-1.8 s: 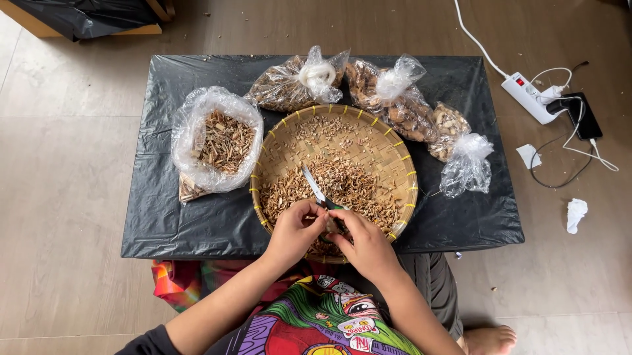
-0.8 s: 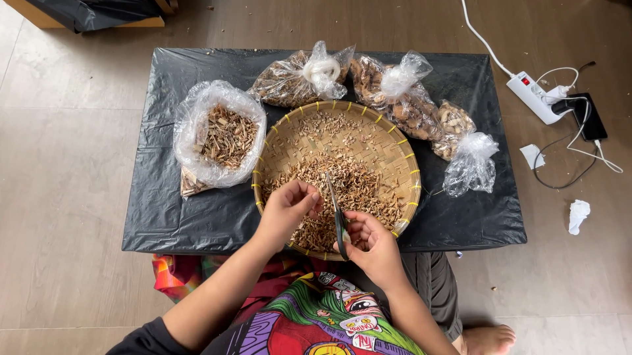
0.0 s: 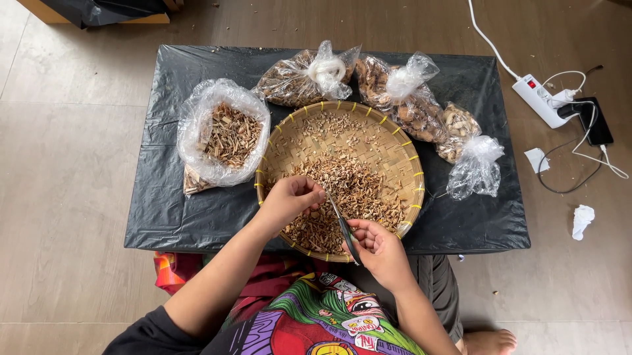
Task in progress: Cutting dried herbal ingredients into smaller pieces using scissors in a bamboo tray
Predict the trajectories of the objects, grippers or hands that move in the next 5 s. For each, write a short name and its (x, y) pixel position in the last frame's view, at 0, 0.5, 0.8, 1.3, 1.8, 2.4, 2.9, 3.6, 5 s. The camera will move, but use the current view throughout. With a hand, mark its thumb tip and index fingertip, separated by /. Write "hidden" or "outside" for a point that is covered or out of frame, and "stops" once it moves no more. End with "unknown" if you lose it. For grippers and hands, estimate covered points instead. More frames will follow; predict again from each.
black-handled scissors: (342, 222) (341, 223) (342, 221) (343, 222) (341, 222) (340, 221) (343, 217) (350, 208) (347, 221)
left hand: (322, 195)/(322, 197) (322, 201)/(324, 205) (324, 201)/(325, 206) (320, 195)/(322, 202) (324, 200)/(324, 205) (324, 204)/(324, 209) (302, 205)/(314, 196) (220, 144)/(224, 131) (314, 199)/(315, 192)
right hand: (349, 243)/(348, 223) (340, 247)/(345, 223) (342, 243)/(345, 225) (342, 243)/(346, 226) (340, 243)/(343, 228) (339, 243)/(342, 227) (347, 240)/(348, 221) (348, 233)/(359, 206) (345, 253)/(352, 219)

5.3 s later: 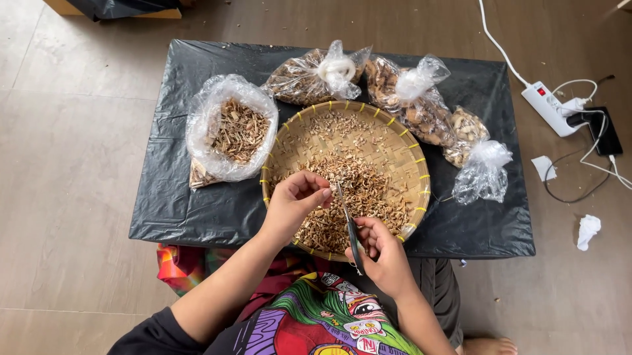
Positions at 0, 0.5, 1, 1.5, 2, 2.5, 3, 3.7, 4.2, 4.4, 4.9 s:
left hand: (326, 194)/(326, 187) (328, 197)/(329, 193) (331, 199)/(329, 194) (330, 193)/(331, 198) (328, 193)/(329, 198) (331, 198)/(331, 202) (330, 194)/(329, 199) stops
right hand: (347, 254)/(352, 224) (347, 254)/(349, 227) (347, 248)/(351, 227) (348, 243)/(352, 226) (348, 243)/(351, 225) (345, 243)/(348, 225) (343, 244)/(348, 224) stops

